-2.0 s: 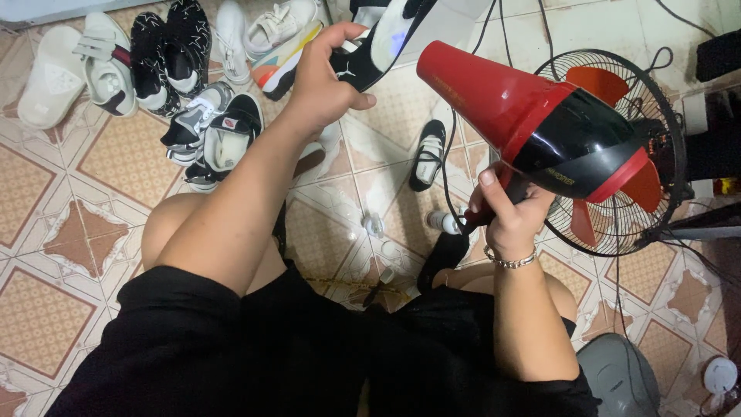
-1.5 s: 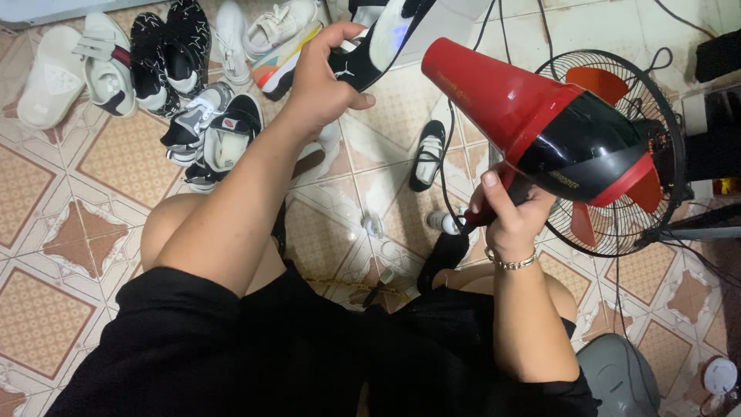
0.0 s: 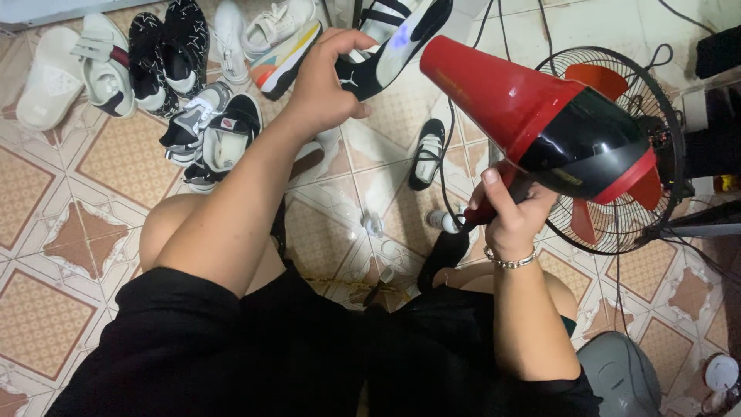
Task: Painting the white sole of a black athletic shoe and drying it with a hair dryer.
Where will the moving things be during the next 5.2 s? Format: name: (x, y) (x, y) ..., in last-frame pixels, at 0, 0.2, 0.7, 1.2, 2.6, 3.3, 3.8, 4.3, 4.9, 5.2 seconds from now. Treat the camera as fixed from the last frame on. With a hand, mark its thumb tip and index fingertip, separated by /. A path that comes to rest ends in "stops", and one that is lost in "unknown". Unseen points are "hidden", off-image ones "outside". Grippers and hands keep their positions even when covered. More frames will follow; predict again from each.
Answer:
black athletic shoe with white side stripe: (391, 44) (394, 44) (403, 50) (412, 56) (406, 50) (395, 44) (383, 43) (376, 41) stops
red and black hair dryer: (542, 125) (544, 125) (555, 124) (590, 118) (592, 118) (555, 126) (557, 123) (545, 123) (536, 127) (531, 131)
left hand: (370, 109)/(370, 49) (370, 111)/(374, 50) (368, 119)/(377, 63) (372, 128)/(386, 74) (370, 120)/(381, 65) (366, 112)/(373, 51) (369, 106)/(367, 45) (369, 105)/(365, 39) (367, 104)/(363, 31) (368, 104)/(363, 32)
right hand: (487, 173)/(505, 159) (490, 173)/(506, 159) (499, 169)/(515, 155) (525, 160)/(534, 155) (527, 163)/(534, 158) (499, 171)/(520, 154) (501, 171)/(513, 158) (495, 171)/(503, 162) (488, 174)/(509, 152) (485, 178)/(502, 159)

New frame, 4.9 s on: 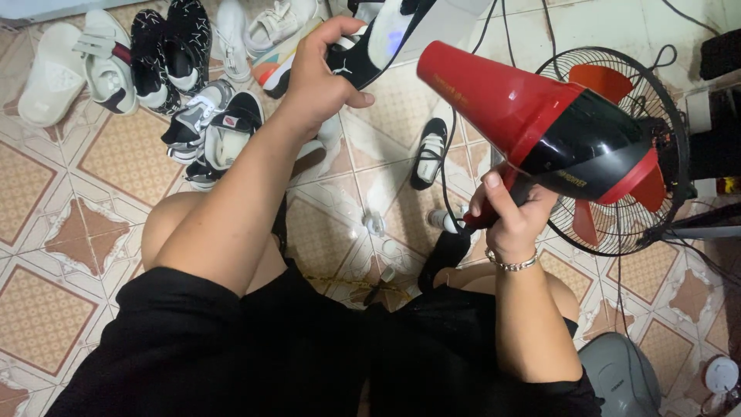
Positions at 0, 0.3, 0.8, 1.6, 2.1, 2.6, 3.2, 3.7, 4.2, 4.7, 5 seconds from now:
black athletic shoe with white side stripe: (380, 38) (380, 37) (364, 21) (371, 16) (375, 24) (379, 29) (379, 28) (382, 28) (383, 31) stops
red and black hair dryer: (540, 127) (534, 131) (531, 135) (515, 151) (513, 148) (512, 149) (515, 152) (518, 149) (519, 150) (518, 145) (524, 144)
left hand: (370, 103)/(366, 30) (371, 103)/(367, 30) (347, 79)/(351, 10) (324, 82)/(346, 17) (328, 89)/(350, 19) (335, 95)/(357, 32) (338, 95)/(356, 25) (338, 94)/(356, 27) (339, 98)/(360, 34) stops
right hand: (491, 174)/(512, 153) (488, 179)/(504, 159) (481, 184)/(501, 162) (469, 194)/(484, 177) (465, 190)/(481, 176) (465, 193)/(482, 177) (467, 192)/(484, 176) (469, 194)/(484, 180) (469, 191)/(486, 173) (470, 191)/(487, 171) (474, 189)/(491, 168)

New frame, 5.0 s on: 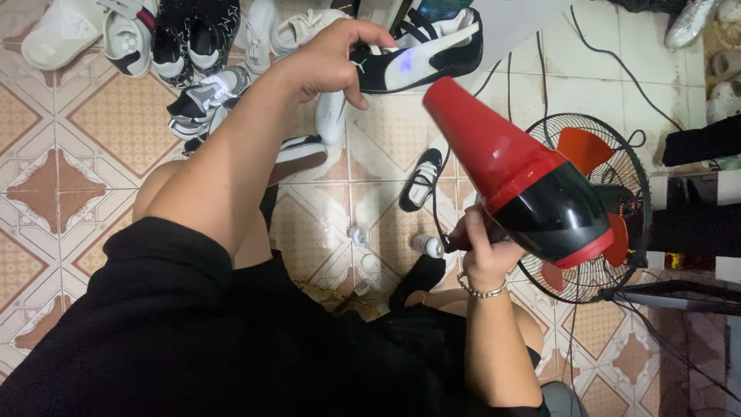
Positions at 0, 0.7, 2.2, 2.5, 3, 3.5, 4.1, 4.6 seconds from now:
black athletic shoe with white side stripe: (418, 56) (418, 54) (419, 57) (415, 49) (415, 43) (397, 27) outside outside
red and black hair dryer: (521, 181) (519, 180) (525, 183) (532, 185) (534, 183) (471, 140) (343, 151) (339, 121)
left hand: (364, 106)/(395, 56) (363, 105)/(394, 52) (364, 111)/(395, 57) (365, 104)/(393, 47) (367, 101)/(392, 44) (367, 95)/(380, 28) (352, 90)/(351, 27) (362, 94)/(368, 31)
right hand: (469, 213)/(487, 197) (469, 212)/(486, 200) (469, 213)/(487, 201) (473, 214)/(493, 202) (472, 212)/(503, 196) (442, 185)/(457, 169) (364, 183)/(367, 179) (468, 84)/(467, 89)

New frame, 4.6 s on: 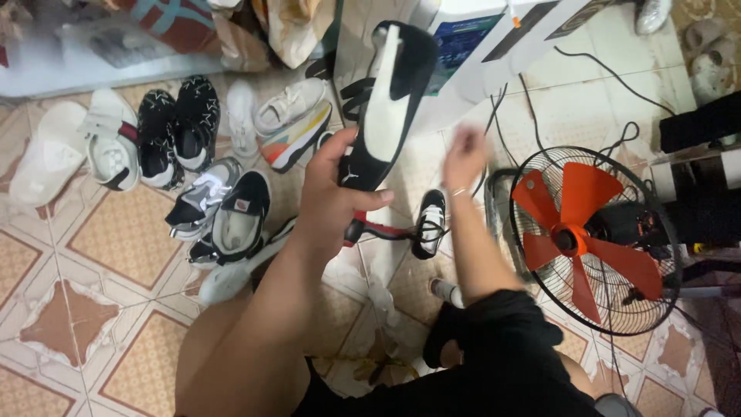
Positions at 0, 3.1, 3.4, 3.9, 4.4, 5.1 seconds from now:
black athletic shoe with white side stripe: (388, 104) (426, 121) (463, 152) (470, 212) stops
blue-handled paintbrush: hidden hidden (591, 182) (547, 208) (540, 205) (542, 205)
left hand: (388, 200)/(380, 138) (412, 209)/(399, 143) (431, 236)/(433, 167) (445, 261)/(469, 204) stops
right hand: (462, 128)/(462, 132) (646, 7)/(645, 30) (587, 174)/(590, 165) (558, 206)/(555, 211) (552, 205)/(560, 202) (552, 203)/(559, 206)

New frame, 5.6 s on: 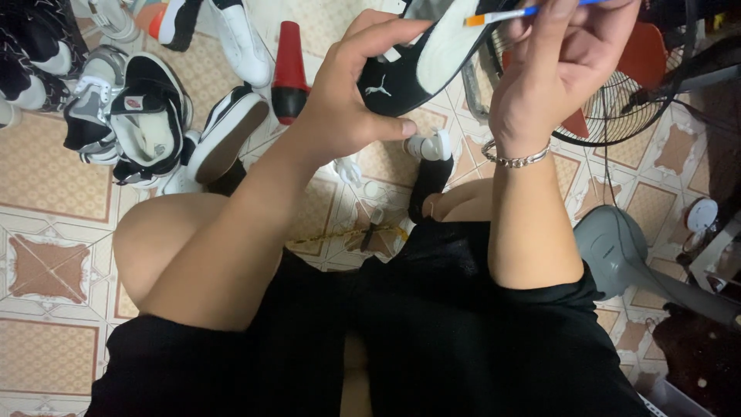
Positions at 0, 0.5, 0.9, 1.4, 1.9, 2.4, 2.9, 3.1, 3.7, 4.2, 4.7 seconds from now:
blue-handled paintbrush: (548, 8) (547, 10) (610, 3) (621, 15) (612, 16) (615, 27) (571, 34) (557, 46) (549, 55) (552, 60) (565, 54)
right hand: outside (560, 7)/outside (593, 4)/(595, 3) (605, 14)/(607, 5) (585, 9)/(600, 13) (607, 17)/(605, 26) (538, 30)/(560, 26) (516, 35)/(544, 29) (494, 40)/(527, 43) (500, 43)/(531, 47) (516, 42)/(542, 46)

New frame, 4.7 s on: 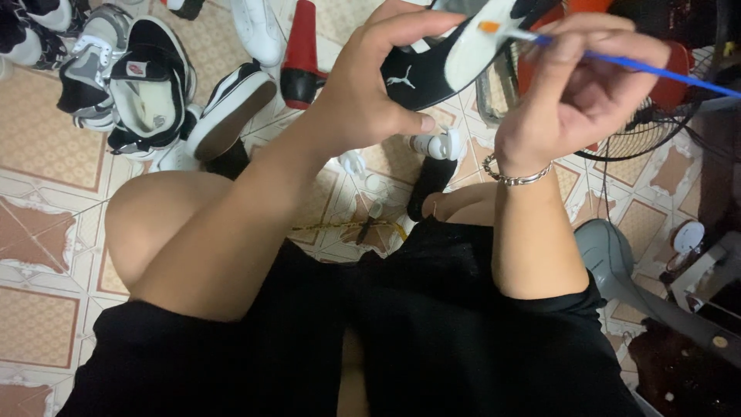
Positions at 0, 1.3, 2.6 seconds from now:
blue-handled paintbrush: (608, 59) (636, 53) (620, 64)
right hand: (557, 42)/(584, 49) (597, 30)/(621, 36) (571, 36)/(600, 43)

